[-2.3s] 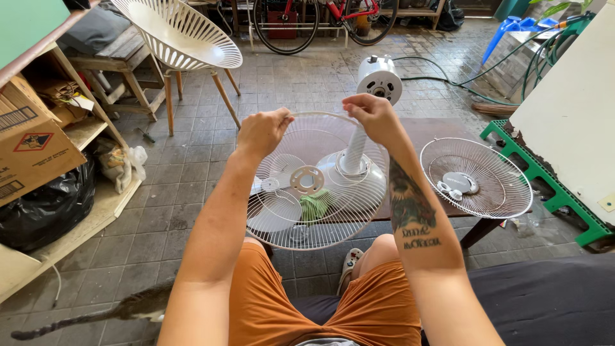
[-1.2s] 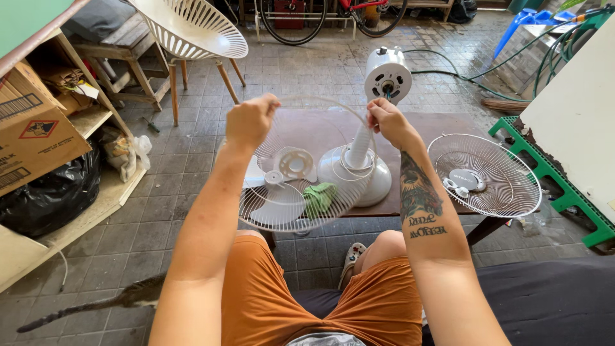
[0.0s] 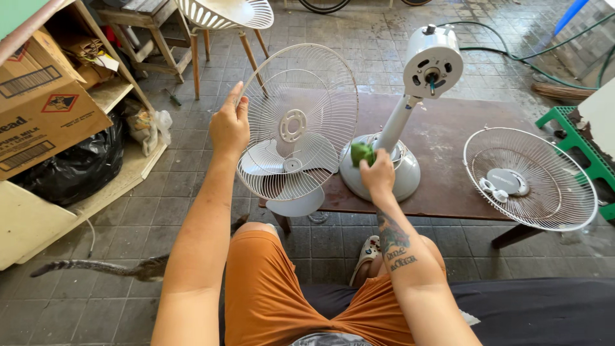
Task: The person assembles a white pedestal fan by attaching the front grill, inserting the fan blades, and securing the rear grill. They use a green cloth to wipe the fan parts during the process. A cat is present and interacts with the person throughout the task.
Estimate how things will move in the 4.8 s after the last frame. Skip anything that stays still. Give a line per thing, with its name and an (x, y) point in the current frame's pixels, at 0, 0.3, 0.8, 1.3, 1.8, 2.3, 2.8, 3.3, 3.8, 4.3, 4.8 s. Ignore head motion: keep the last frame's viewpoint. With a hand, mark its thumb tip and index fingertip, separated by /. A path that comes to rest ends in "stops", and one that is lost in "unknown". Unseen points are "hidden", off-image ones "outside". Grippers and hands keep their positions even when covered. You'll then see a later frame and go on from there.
white wire rear fan grill with open hub: (294, 125) (317, 141) (340, 150) (345, 157) (360, 149) (347, 141) (307, 104) (318, 131) (317, 127) (317, 121) (345, 96)
green cloth: (362, 154) (401, 107) (362, 93) (404, 103) (406, 125) (309, 178) (384, 152) (378, 140) (330, 160) (334, 187) (344, 194)
left hand: (245, 98)/(241, 85) (271, 102)/(272, 89) (318, 98)/(320, 85) (317, 102)/(317, 97) (289, 104)/(293, 105) (271, 103)/(276, 103) (210, 101)/(222, 98) (241, 150)/(246, 144) (240, 149)/(244, 143) (232, 115)/(237, 105) (249, 98)/(255, 87)
right hand: (364, 160)/(374, 153) (393, 116)/(409, 101) (351, 90)/(349, 76) (394, 101)/(400, 84) (380, 128)/(386, 99) (305, 186)/(291, 176) (388, 148)/(378, 135) (369, 149)/(368, 133) (335, 162)/(330, 156) (347, 184)/(347, 166) (463, 149)/(430, 133)

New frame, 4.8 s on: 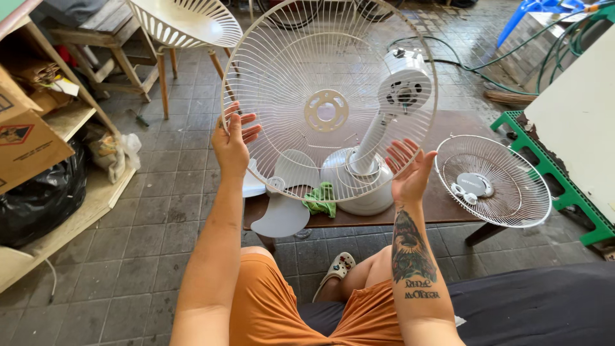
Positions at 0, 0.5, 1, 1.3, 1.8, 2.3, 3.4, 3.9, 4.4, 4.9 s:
white wire rear fan grill with open hub: (327, 110) (376, 116) (405, 105) (389, 100) (352, 169) (387, 170) (380, 151) (370, 122) (358, 151) (395, 157)
left hand: (234, 115)/(238, 104) (281, 112)/(293, 107) (308, 100)/(318, 95) (288, 116)/(299, 107) (260, 170)/(269, 161) (287, 170)/(297, 159) (288, 178)/(295, 166) (289, 180)/(300, 169) (308, 161)/(268, 144) (349, 109)/(352, 100)
right hand: (437, 153)/(406, 140) (458, 154)/(449, 147) (471, 155)/(498, 149) (392, 174)/(411, 164) (335, 199)/(349, 181) (358, 207)/(369, 186) (412, 184)/(432, 171) (432, 184)/(477, 172) (440, 150)/(443, 134) (456, 116)/(465, 100)

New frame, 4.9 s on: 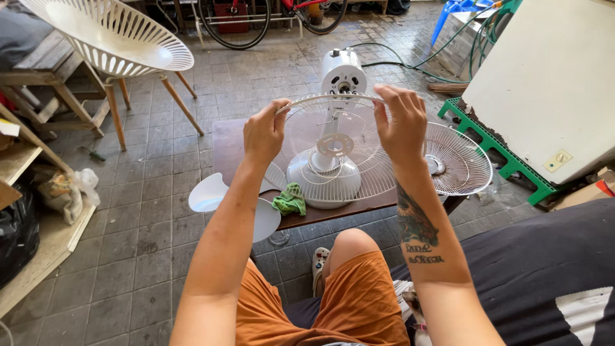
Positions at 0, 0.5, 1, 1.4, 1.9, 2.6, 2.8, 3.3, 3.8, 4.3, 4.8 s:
white wire rear fan grill with open hub: (334, 146) (342, 112) (349, 102) (348, 89) (346, 87) (344, 87) (345, 89) (342, 85) (341, 88) (338, 88) (335, 89)
left hand: (287, 109)/(288, 101) (281, 76)/(280, 77) (280, 63)/(280, 68) (281, 53)/(282, 58) (284, 51)/(284, 56) (282, 53)/(279, 49) (290, 60)/(278, 40) (341, 114)/(341, 86) (343, 112)/(342, 90) (349, 109)/(341, 89) (350, 116)/(332, 89)
right hand: (377, 102)/(380, 86) (389, 118)/(424, 93) (346, 120)/(353, 98) (346, 106)/(352, 88) (340, 102)/(347, 89) (341, 105)/(345, 87) (340, 104)/(346, 85) (343, 108)/(348, 84) (343, 114)/(349, 87) (361, 133)/(367, 117) (393, 164)/(399, 157)

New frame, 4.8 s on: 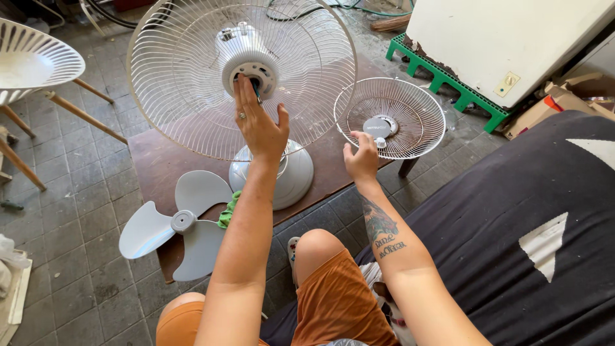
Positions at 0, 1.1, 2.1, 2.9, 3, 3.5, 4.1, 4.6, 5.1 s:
white plastic ring lock nut: hidden (366, 142) (363, 123) (314, 139) (294, 139) (292, 156) (334, 153) (264, 102) (257, 90)
left hand: (280, 106)/(244, 81) (355, 167)/(347, 149) (341, 169)/(341, 152) (268, 168)/(259, 148) (265, 166)/(255, 146) (271, 171)/(261, 151) (293, 168)/(283, 148) (184, 116)/(126, 108) (174, 102)/(183, 99)
right hand: (347, 144)/(352, 134) (370, 146)/(372, 141) (363, 122)/(366, 124) (305, 145)/(317, 130) (286, 148)/(298, 130) (284, 167)/(294, 146) (324, 161)/(337, 144) (257, 116)/(265, 90) (249, 100)/(255, 75)

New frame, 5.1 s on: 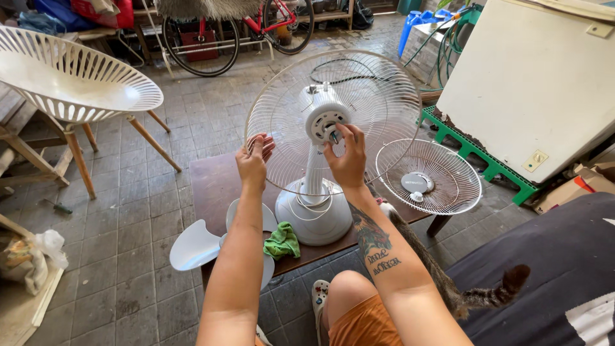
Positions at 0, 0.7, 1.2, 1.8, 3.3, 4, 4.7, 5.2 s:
right hand: (327, 143)/(338, 124) (325, 137)/(335, 118) (325, 136)/(336, 118) (331, 140)/(332, 122) (325, 137)/(332, 116) (317, 139)/(337, 126) (318, 141)/(343, 138) (318, 145)/(337, 138)

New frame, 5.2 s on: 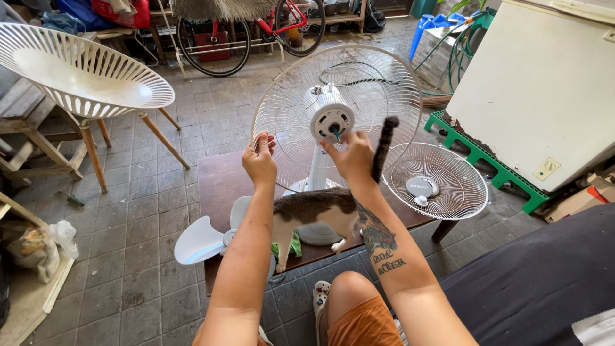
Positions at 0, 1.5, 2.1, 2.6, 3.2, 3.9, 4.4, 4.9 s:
white plastic ring lock nut: (339, 142) (337, 135) (336, 132) (336, 134) (338, 133) (329, 170) (336, 196) (358, 207)
left hand: (264, 135)/(269, 133) (324, 161)/(316, 132) (328, 144)/(319, 123) (328, 143)/(324, 122) (329, 146)/(329, 121) (320, 181)/(322, 165) (325, 225)/(333, 204) (354, 233)/(352, 215)
right hand: (322, 145)/(342, 139) (345, 123)/(347, 128) (338, 142)/(345, 121) (332, 141)/(347, 127) (328, 139)/(348, 130) (328, 177)/(336, 165) (340, 198)/(343, 192) (364, 209)/(366, 206)

